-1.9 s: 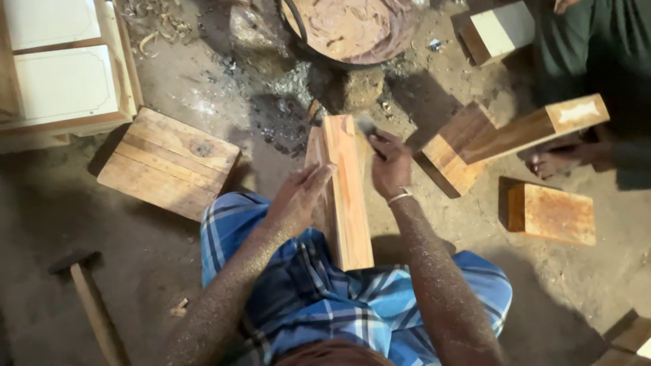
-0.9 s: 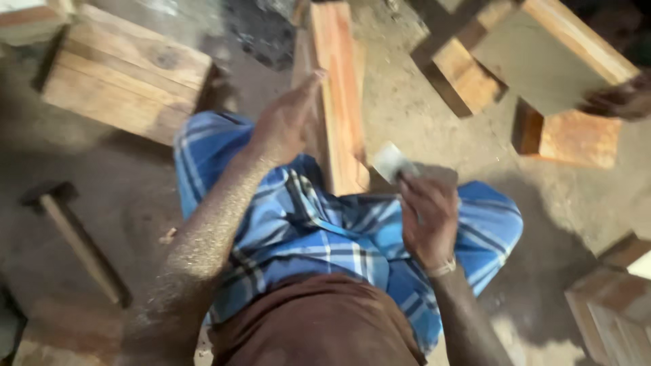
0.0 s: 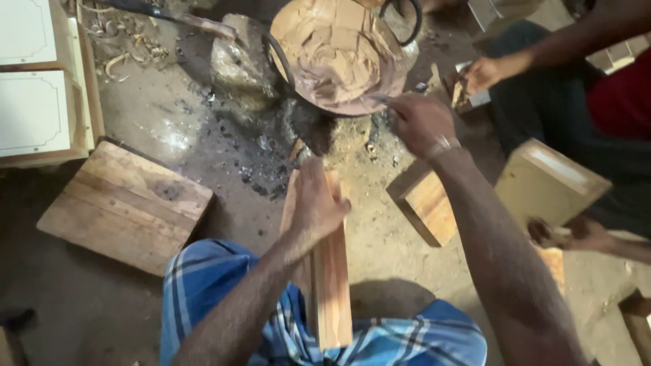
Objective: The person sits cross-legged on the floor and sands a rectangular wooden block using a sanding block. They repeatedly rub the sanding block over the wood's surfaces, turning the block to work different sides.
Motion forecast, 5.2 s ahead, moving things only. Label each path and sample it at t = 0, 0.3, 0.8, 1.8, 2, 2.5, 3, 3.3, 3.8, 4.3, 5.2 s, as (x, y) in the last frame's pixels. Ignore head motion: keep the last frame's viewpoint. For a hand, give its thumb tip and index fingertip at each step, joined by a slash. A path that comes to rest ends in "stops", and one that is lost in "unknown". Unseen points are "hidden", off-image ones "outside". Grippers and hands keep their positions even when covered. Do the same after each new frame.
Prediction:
rectangular wooden block: (329, 262) (341, 207) (353, 254) (354, 248) (352, 259) (346, 243) (345, 250) (347, 246) (333, 206) (323, 240) (321, 228)
metal putty knife with dark handle: (384, 101) (394, 144) (416, 239) (408, 336) (430, 339) (397, 233) (374, 188) (424, 317) (456, 248) (409, 209) (343, 154)
left hand: (346, 198)/(320, 155) (374, 261)/(353, 249) (373, 339)/(356, 295) (376, 256)/(331, 187) (367, 252)/(382, 180) (332, 303)/(351, 269) (343, 316)/(348, 269) (343, 314)/(342, 271) (359, 252)/(314, 225) (345, 208)/(294, 170) (304, 182)/(298, 166)
right hand: (396, 117)/(390, 107) (391, 101)/(399, 110) (420, 255)/(423, 221) outside/(415, 356) outside/(434, 356) (405, 267)/(405, 239) (403, 227)/(376, 202) (449, 350)/(423, 325) (458, 282)/(462, 255) (368, 104)/(360, 102) (351, 181)/(343, 162)

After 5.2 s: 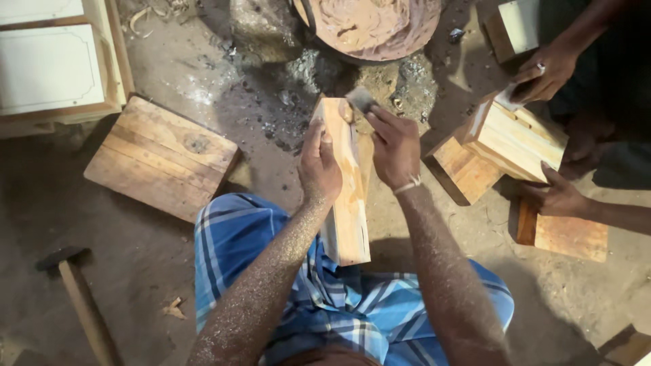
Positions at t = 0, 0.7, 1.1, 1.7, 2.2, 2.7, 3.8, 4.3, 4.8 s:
rectangular wooden block: (344, 183) (343, 174) (341, 167) (353, 169) (359, 188) (363, 191) (364, 187) (361, 182) (379, 168)
metal putty knife with dark handle: (367, 107) (380, 235) (376, 245) (437, 269) (416, 190) (388, 114) (395, 258) (428, 283) (450, 228)
left hand: (327, 135)/(321, 120) (324, 130)/(319, 116) (328, 123)/(316, 108) (364, 181)/(389, 147) (351, 278)/(386, 264) (338, 296)/(356, 271) (334, 288)/(357, 255) (386, 134)/(346, 83) (395, 217)/(379, 203)
right hand: (375, 136)/(367, 115) (388, 261)/(384, 247) (397, 280)/(381, 259) (431, 289)/(437, 271) (411, 214)/(418, 189) (401, 139)/(392, 123) (408, 287)/(400, 269) (423, 313)/(427, 297) (444, 255)/(455, 223)

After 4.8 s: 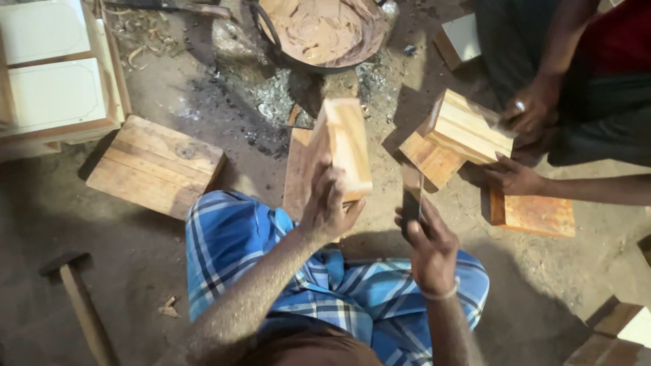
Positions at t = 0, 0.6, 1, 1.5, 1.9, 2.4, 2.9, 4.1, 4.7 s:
rectangular wooden block: (342, 150) (333, 159) (333, 158) (342, 171) (343, 178) (336, 180) (338, 182) (264, 214) (270, 215)
metal putty knife with dark handle: (412, 200) (365, 111) (386, 214) (429, 233) (415, 199) (354, 138) (398, 243) (293, 185) (307, 194)
left hand: (365, 197)/(340, 174) (348, 225)/(327, 177) (338, 220)/(324, 174) (341, 158)/(349, 107) (322, 209)/(351, 179) (322, 231)/(327, 180) (322, 240)/(325, 187) (241, 268)/(197, 230) (240, 265)/(197, 232)
right hand: (410, 224)/(416, 196) (373, 138)/(367, 119) (403, 236)/(384, 217) (428, 262)/(431, 241) (414, 224)/(417, 198) (376, 158)/(361, 140) (421, 283)/(401, 256) (321, 226)/(309, 206) (339, 221)/(324, 205)

